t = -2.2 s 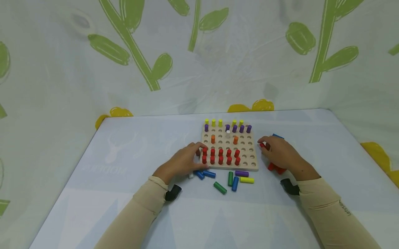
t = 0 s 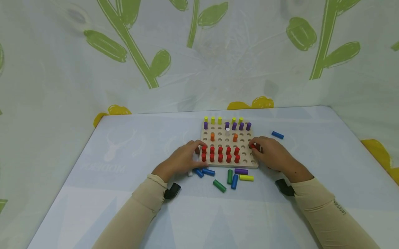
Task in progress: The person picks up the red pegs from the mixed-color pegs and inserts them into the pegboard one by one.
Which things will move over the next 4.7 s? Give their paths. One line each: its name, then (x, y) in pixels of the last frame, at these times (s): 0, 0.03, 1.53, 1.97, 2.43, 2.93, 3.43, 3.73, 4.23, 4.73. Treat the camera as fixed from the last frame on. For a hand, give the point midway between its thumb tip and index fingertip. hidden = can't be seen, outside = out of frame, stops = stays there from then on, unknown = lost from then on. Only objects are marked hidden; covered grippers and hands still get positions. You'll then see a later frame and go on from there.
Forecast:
right hand: (250, 149) (250, 150) (253, 153) (250, 151) (247, 151) (247, 151) (249, 152) (250, 154) (249, 150) (262, 140)

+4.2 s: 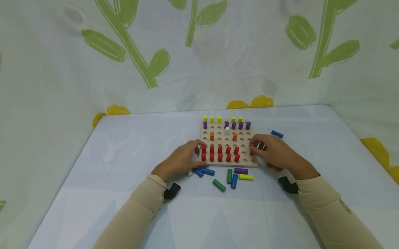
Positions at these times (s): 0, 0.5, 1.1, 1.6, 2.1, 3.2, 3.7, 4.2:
right hand: (249, 149) (261, 139) (271, 135) (272, 142) (269, 158) (266, 162) stops

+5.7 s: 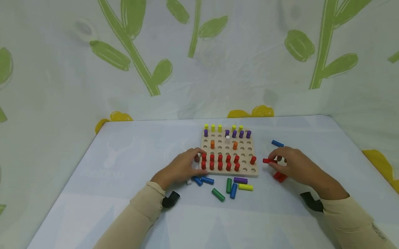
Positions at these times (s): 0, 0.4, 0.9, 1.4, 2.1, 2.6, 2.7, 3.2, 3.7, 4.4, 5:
red peg: (269, 161) (259, 160) (256, 156) (249, 155) (245, 155) (245, 156) (245, 156) (245, 158) stops
right hand: (268, 166) (260, 163) (251, 157) (244, 160) (241, 159) (242, 160) (242, 160) (241, 163) stops

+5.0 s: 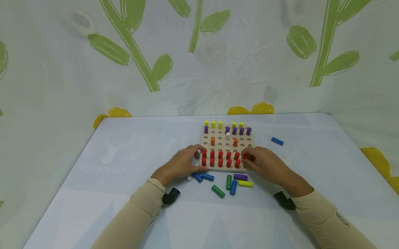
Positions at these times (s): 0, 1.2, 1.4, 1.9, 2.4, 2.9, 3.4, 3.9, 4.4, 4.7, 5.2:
red peg: (246, 157) (246, 156) (246, 156) (246, 155) (250, 170) (255, 187) (255, 187) (252, 188) (252, 185) (253, 183) (248, 167)
right hand: (242, 161) (241, 161) (241, 161) (242, 162) (244, 161) (244, 162) (248, 171) (249, 190) (249, 190) (249, 188) (244, 171)

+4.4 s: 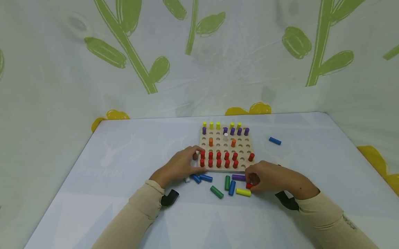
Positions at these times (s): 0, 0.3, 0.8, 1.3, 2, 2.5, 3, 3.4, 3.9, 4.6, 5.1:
red peg: (250, 185) (251, 183) (246, 168) (245, 159) (244, 162) stops
right hand: (247, 190) (247, 188) (242, 172) (242, 163) (243, 165) (243, 166) (243, 168) (242, 167) (253, 161) (278, 175) (278, 180)

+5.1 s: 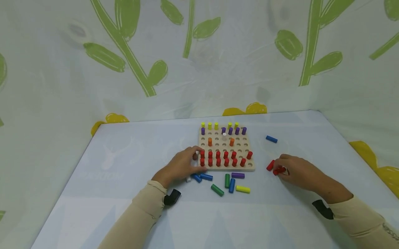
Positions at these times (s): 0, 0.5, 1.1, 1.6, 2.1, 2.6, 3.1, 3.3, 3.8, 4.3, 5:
red peg: (279, 171) (278, 174) (261, 160) (251, 152) (245, 152) (244, 154) stops
right hand: (276, 177) (274, 178) (258, 165) (249, 156) (243, 155) (243, 156) (241, 156) (241, 156) (244, 156) (265, 163) (268, 171)

